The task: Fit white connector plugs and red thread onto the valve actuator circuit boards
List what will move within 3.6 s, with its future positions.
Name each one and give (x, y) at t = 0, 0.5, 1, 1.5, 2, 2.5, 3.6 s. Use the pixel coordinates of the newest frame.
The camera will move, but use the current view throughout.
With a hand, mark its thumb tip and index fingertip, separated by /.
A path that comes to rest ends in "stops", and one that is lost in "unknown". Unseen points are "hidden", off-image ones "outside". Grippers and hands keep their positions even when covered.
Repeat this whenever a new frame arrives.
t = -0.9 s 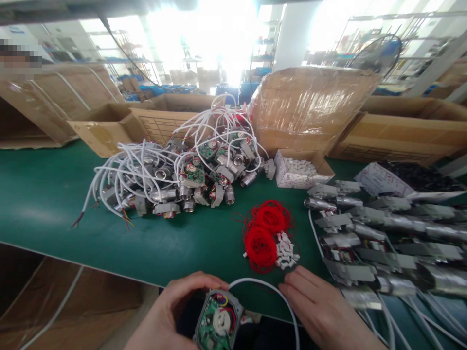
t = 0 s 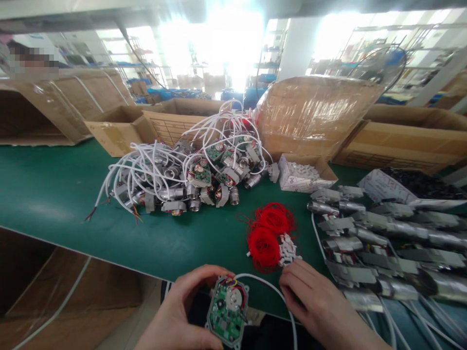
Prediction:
gray valve actuator with green circuit board and white cable: (228, 311) (229, 309) (249, 298) (266, 299) (266, 295) (265, 302) (266, 308)
thin red thread: hidden hidden (284, 266) (302, 230) (305, 255) (274, 344) (266, 284)
left hand: outside/(224, 276) outside/(225, 276) (253, 336)/(240, 269) (260, 334)/(260, 274) (268, 326)/(256, 266) (243, 277)/(260, 275) (250, 281)/(263, 276)
right hand: (289, 281)/(281, 296) (285, 281)/(278, 292) (290, 253)/(291, 262) (307, 233)/(307, 235) (312, 257)/(308, 264) (285, 336)/outside (277, 275)/(276, 282)

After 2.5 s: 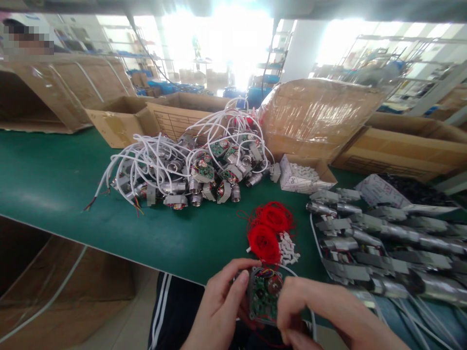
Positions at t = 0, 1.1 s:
thin red thread: (276, 332) (268, 277)
right hand: (287, 325)/(291, 346) (279, 269)/(277, 276)

